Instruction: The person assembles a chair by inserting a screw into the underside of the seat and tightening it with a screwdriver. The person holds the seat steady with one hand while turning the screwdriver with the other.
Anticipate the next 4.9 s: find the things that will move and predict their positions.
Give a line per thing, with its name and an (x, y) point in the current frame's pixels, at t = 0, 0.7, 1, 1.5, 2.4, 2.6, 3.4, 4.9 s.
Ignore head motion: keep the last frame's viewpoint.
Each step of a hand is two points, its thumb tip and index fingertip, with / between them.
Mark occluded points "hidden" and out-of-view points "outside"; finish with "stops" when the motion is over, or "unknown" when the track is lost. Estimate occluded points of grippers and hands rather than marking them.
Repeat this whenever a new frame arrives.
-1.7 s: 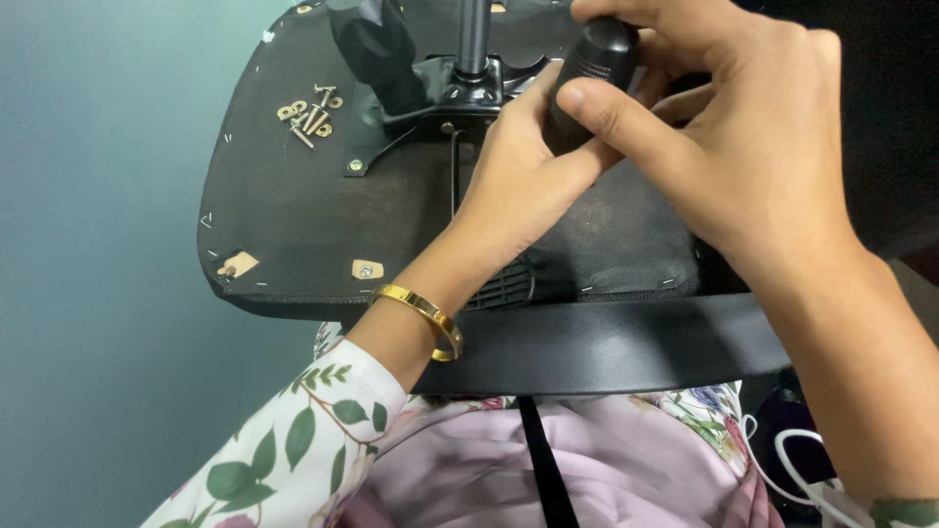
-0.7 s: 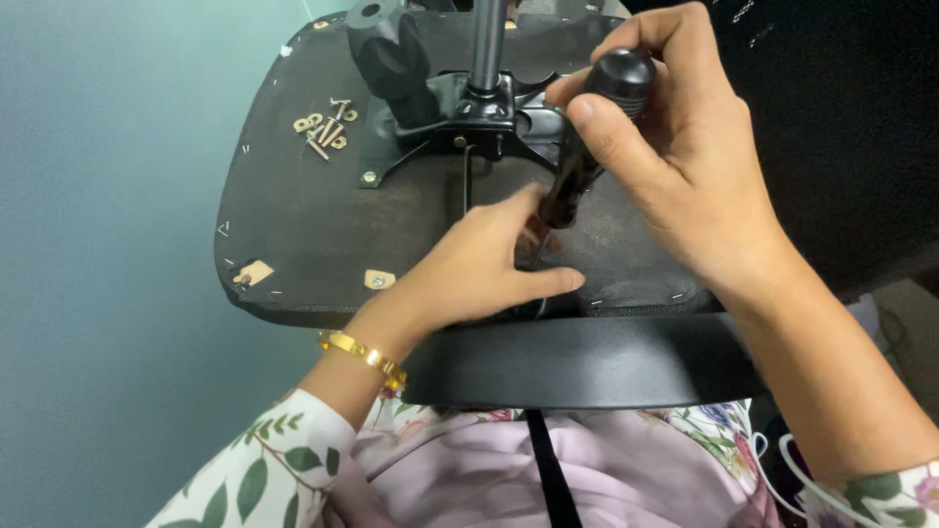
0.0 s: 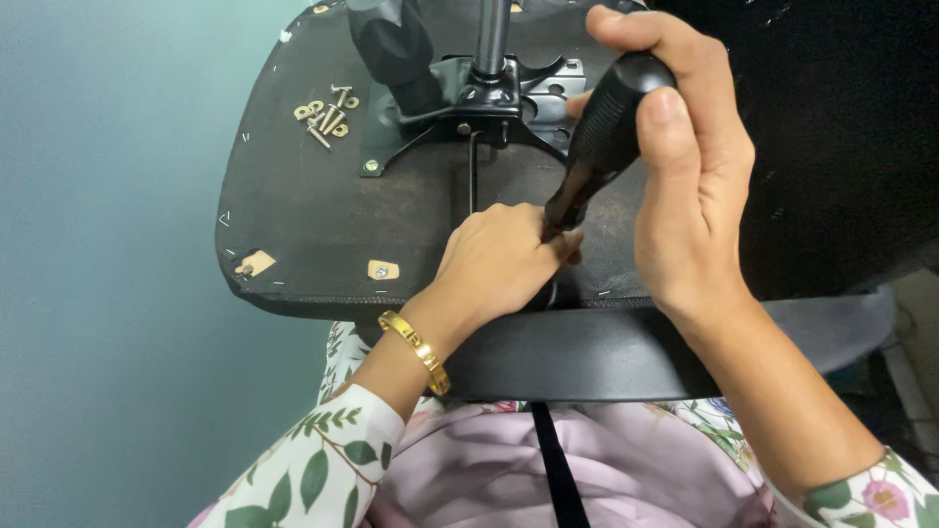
black-handled screwdriver: (584, 173) (593, 158) (576, 150) (573, 134) (607, 156) (607, 160) (642, 161) (628, 133)
left hand: (580, 236)/(558, 258) (606, 220)/(583, 171) (590, 213)/(582, 165) (582, 206)/(548, 175) (500, 241)/(466, 192) (529, 261)/(476, 214) (510, 255)/(485, 229) (648, 181)/(598, 137)
right hand: (647, 99)/(619, 48) (601, 99)/(651, 48) (637, 105)/(632, 15) (551, 150)/(628, 39) (649, 102)/(687, 37) (631, 86)/(691, 11) (655, 131)/(735, 107) (600, 140)/(695, 83)

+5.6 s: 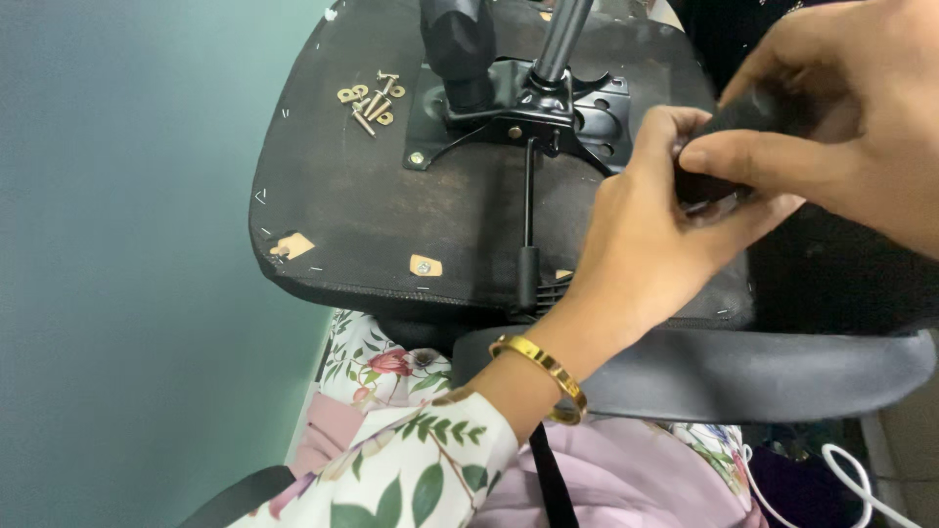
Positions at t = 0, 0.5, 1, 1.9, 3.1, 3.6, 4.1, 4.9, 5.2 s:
black-handled screwdriver: (713, 173) (683, 155) (671, 164) (702, 181) (678, 172) (705, 182) (678, 178) (656, 178) (666, 193)
left hand: (781, 198)/(709, 134) (741, 198)/(715, 133) (720, 205)/(709, 189) (743, 221)/(722, 184) (737, 207)/(708, 161) (730, 217)/(693, 217) (706, 208)/(667, 181) (691, 208)/(659, 142) (700, 189)/(664, 159)
right hand: (692, 149)/(728, 107) (701, 159)/(692, 95) (653, 189)/(720, 115) (674, 199)/(732, 142) (634, 190)/(678, 129) (638, 161)/(729, 160) (638, 155)/(652, 113) (657, 182)/(649, 123) (609, 186)/(639, 148)

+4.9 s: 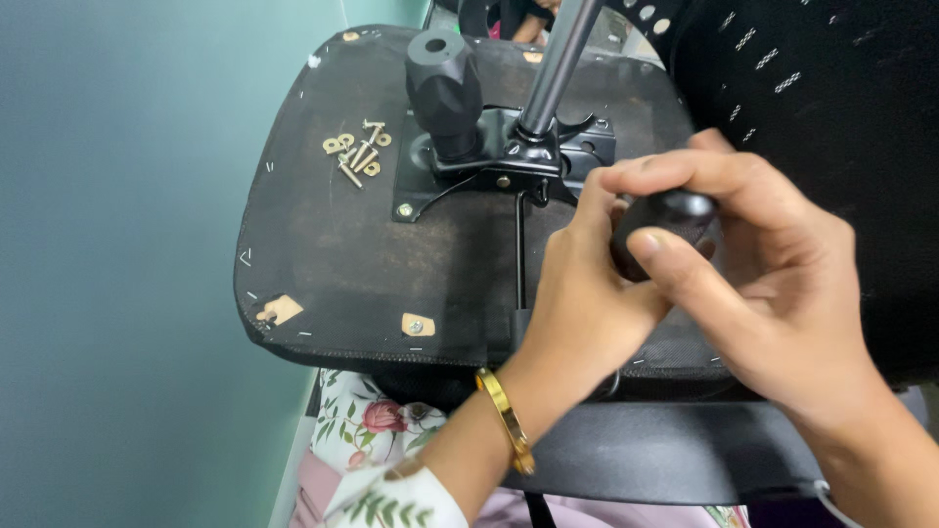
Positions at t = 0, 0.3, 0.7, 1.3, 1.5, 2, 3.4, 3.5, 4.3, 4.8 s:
black-handled screwdriver: (651, 235) (662, 251) (675, 245) (708, 244) (659, 232) (643, 257) (392, 273) (384, 284) (416, 288) (456, 192)
black office chair: (496, 217) (496, 217) (496, 217) (496, 217) (496, 217) (496, 217) (487, 213) (485, 215) (467, 203) (482, 210)
left hand: (688, 260)/(654, 193) (696, 244)/(659, 210) (728, 285)/(712, 225) (729, 275)/(703, 247) (708, 273)/(688, 268) (404, 248)/(374, 205) (361, 318)/(255, 267) (363, 321)/(258, 272) (355, 332)/(242, 277) (326, 318)/(230, 247)
right hand: (653, 245)/(643, 187) (604, 247)/(634, 212) (679, 269)/(675, 195) (649, 243)/(683, 200) (692, 256)/(668, 170) (627, 241)/(689, 146) (398, 320)/(327, 273) (395, 330)/(321, 292) (429, 338)/(372, 315) (451, 237)/(442, 164)

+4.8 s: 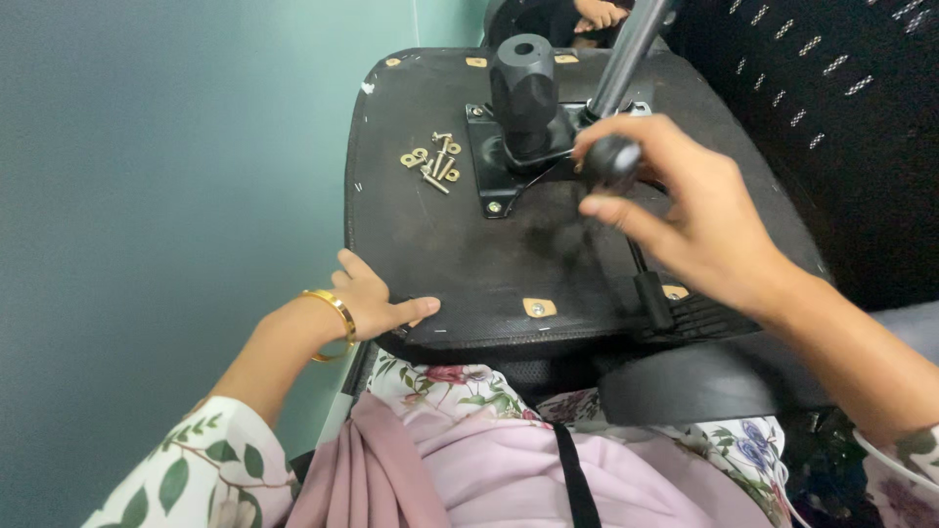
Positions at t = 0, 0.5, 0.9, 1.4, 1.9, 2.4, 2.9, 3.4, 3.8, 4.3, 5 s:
black-handled screwdriver: (607, 170) (849, 172) (698, 239) (649, 245) (892, 186) (887, 175) (883, 177) (874, 177) (870, 182) (860, 181) (878, 183)
black office chair: (581, 198) (601, 206) stops
long silver screw: hidden hidden hidden (456, 172) (724, 182) (725, 198) (711, 200) (662, 172) (607, 142) (508, 210) (508, 210)
long silver screw: (436, 183) (436, 183) (436, 183) (436, 183) (436, 183) (436, 183) (436, 183) (436, 183) (436, 183) (430, 196) (657, 139)
left hand: (434, 310)/(337, 252) (430, 238)/(387, 181) (429, 197)/(425, 177) (450, 174)/(451, 160) (706, 188)/(713, 172) (709, 204)/(720, 190) (697, 207)/(703, 192) (709, 194)/(705, 184) (574, 127)/(568, 129) (436, 201)/(416, 190) (641, 151)/(628, 144)
right hand: (599, 211)/(597, 146) (806, 174)/(875, 117) (675, 267)/(680, 203) (631, 272)/(636, 211) outside outside outside outside outside (932, 131)/outside outside

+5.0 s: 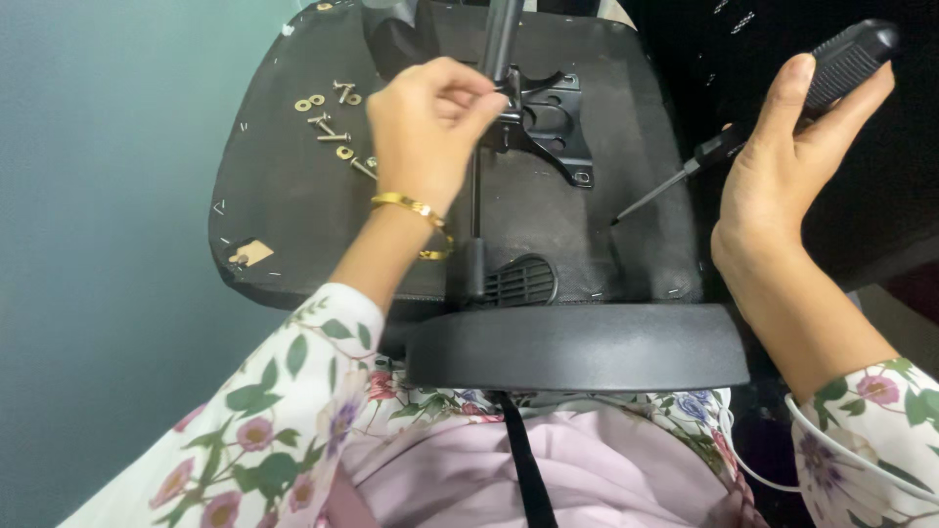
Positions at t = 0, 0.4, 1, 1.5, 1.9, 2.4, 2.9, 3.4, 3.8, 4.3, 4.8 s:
long silver screw: (499, 94) hidden hidden hidden hidden (391, 85) hidden hidden hidden hidden hidden
left hand: (492, 107)/(478, 101) (580, 151)/(591, 151) (580, 166)/(594, 164) (585, 174)/(594, 170) (594, 144)/(604, 143) (359, 68)/(361, 62) (340, 148)/(323, 115) (336, 131)/(336, 109) (334, 125)/(335, 105) (328, 110)/(337, 90) (355, 113)/(361, 104)
right hand: (789, 86)/(839, 55) (796, 68)/(851, 43) (786, 72)/(838, 43) (781, 70)/(825, 43) (785, 67)/(833, 39) (792, 71)/(833, 42) (770, 77)/(810, 48) (777, 77)/(819, 48) stops

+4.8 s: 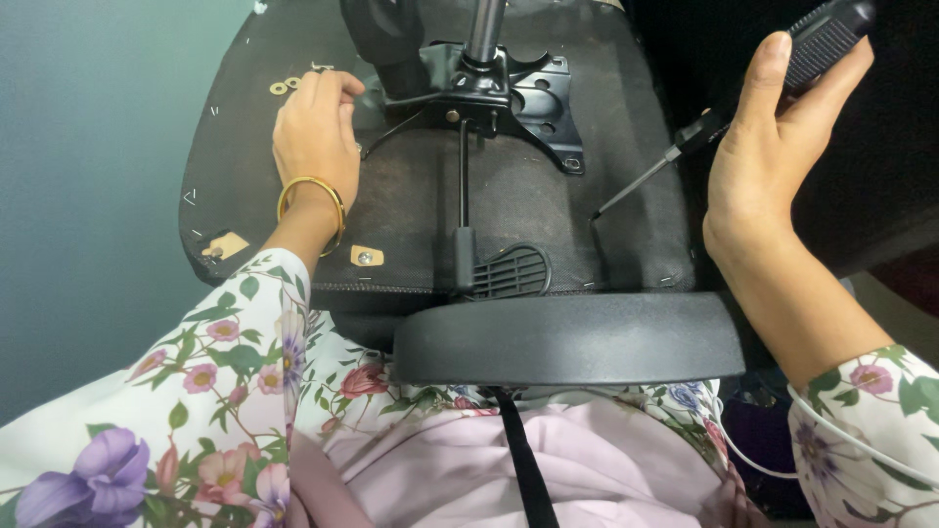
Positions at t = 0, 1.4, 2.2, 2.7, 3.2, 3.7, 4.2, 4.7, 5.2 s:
black-handled screwdriver: (713, 120) (716, 128) (715, 122) (708, 125) (722, 95) (689, 93) (681, 93) (684, 70) (675, 77)
short silver screw: hidden (574, 95) (583, 158) (584, 161) (586, 161) (590, 159) (587, 158) hidden hidden
left hand: (350, 105)/(355, 95) (586, 106)/(590, 94) (586, 141)/(583, 132) (585, 150)/(590, 126) (577, 165)/(598, 133) (580, 161)/(593, 132) (574, 163)/(599, 115) (588, 147)/(593, 159) (582, 151)/(595, 159)
right hand: (769, 66)/(815, 35) (739, 70)/(767, 63) (746, 57)/(763, 62) (740, 62)/(760, 63) (750, 47)/(807, 13) (686, 70)/(733, 27) (671, 71)/(724, 34) (640, 46)/outside (685, 57)/outside

